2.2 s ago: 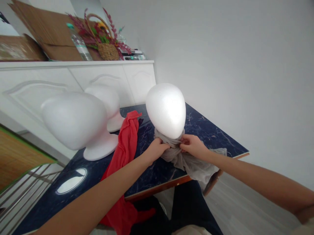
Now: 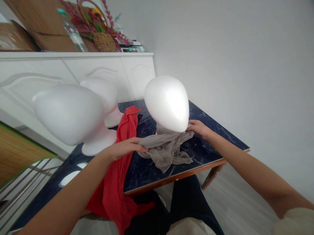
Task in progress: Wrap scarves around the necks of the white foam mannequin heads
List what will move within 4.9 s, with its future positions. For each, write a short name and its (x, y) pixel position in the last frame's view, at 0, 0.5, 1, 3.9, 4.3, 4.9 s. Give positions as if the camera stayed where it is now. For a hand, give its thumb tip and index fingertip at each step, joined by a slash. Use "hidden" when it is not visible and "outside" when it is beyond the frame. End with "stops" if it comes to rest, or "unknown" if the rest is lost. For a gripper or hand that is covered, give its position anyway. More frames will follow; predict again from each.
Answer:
white foam mannequin head: (167, 107) (167, 107) (167, 107) (183, 81) (181, 82) (181, 82)
grey scarf: (166, 148) (161, 154) (180, 157) (191, 103) (188, 104) (187, 103)
left hand: (147, 151)/(151, 149) (162, 164)/(168, 169) (183, 198)/(187, 193) (183, 105)/(177, 98) (183, 106)/(174, 100) (107, 130)/(115, 136)
right hand: (186, 130)/(185, 127) (182, 129)/(182, 127) (184, 127)/(185, 127) (204, 108)/(204, 108) (200, 115)/(198, 115) (178, 108)/(175, 105)

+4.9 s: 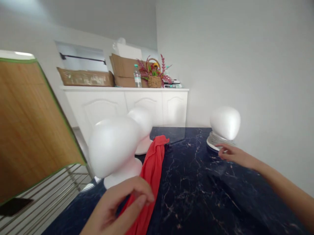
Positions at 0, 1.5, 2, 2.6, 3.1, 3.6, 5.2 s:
white foam mannequin head: (115, 150) (169, 155) (207, 155) (211, 159) stops
coral pink scarf: (151, 173) (151, 173) (140, 205) (133, 206) (145, 215) hidden (169, 184)
left hand: (146, 194)/(150, 202) (164, 193)/(163, 162) (151, 170)/(147, 165) (138, 159)/(139, 163) (152, 176)/(157, 172) (151, 180)/(152, 173) unknown

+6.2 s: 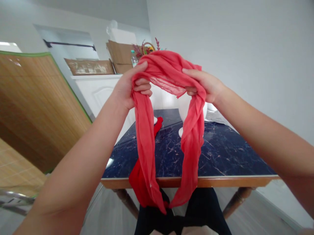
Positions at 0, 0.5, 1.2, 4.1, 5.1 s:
coral pink scarf: (166, 69) (161, 65) (165, 120) (173, 124) (179, 126)
left hand: (145, 64)/(140, 76) (151, 70)/(151, 47) (142, 63)/(141, 73) (169, 118)/(165, 119) (169, 120)/(177, 123)
right hand: (182, 72)/(184, 77) (173, 102)/(167, 100) (163, 100)/(162, 95) unknown

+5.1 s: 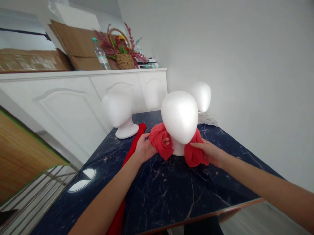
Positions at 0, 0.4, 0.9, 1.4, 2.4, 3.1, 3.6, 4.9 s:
white foam mannequin head: (180, 121) (180, 121) (180, 121) (180, 121) (180, 121) (166, 118) (159, 124) (159, 124)
coral pink scarf: (164, 141) (178, 152) (179, 152) (178, 151) (175, 151) (175, 147) (174, 147) (171, 149)
left hand: (151, 134)/(163, 136) (173, 151)/(175, 146) (172, 155)/(178, 153) unknown
right hand: (189, 144)/(189, 138) (183, 145)/(184, 140) (184, 148)/(182, 143) (178, 154)/(177, 148) (189, 151)/(188, 150) (187, 143)/(181, 141) (183, 149)/(180, 144) (184, 152)/(180, 149)

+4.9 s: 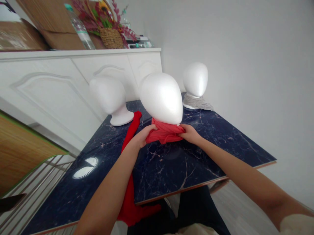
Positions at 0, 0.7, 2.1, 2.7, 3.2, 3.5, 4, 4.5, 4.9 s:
coral pink scarf: (166, 133) (164, 133) (161, 131) (160, 133) (163, 133) (166, 136) (163, 138) (162, 140) (163, 140)
left hand: (159, 130)/(161, 130) (153, 129)/(156, 126) (147, 129)/(150, 127) (147, 128)/(151, 127) (151, 133)/(146, 126) (160, 136)/(160, 134) (149, 140)/(149, 140) (151, 143)/(153, 140) (164, 160)/(168, 153)
right hand: (179, 135)/(175, 133) (184, 133)/(182, 132) (185, 128)/(181, 124) (184, 127)/(180, 125) (182, 130)/(178, 122) (174, 131)/(173, 126) (175, 125)/(172, 125) (173, 124)/(170, 122) (171, 140)/(166, 128)

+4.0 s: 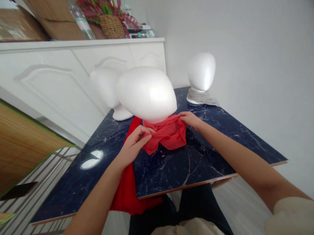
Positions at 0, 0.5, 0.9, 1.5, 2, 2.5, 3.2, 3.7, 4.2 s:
white foam mannequin head: (148, 97) (148, 97) (148, 97) (148, 100) (161, 99) (162, 99) (165, 102) (182, 96) (212, 80)
coral pink scarf: (165, 133) (164, 136) (165, 136) (162, 135) (168, 139) (166, 139) (159, 138) (176, 136) (204, 110)
left hand: (151, 136)/(152, 136) (153, 139)/(156, 136) (167, 157)/(171, 149) (159, 133)/(149, 115) (160, 131)/(158, 118) (154, 148)/(154, 143) unknown
right hand: (178, 121)/(175, 120) (176, 119)/(173, 117) (174, 136)/(169, 123) (173, 127)/(171, 117) (170, 129)/(169, 110) (169, 128)/(172, 111) (171, 137)/(181, 110) unknown

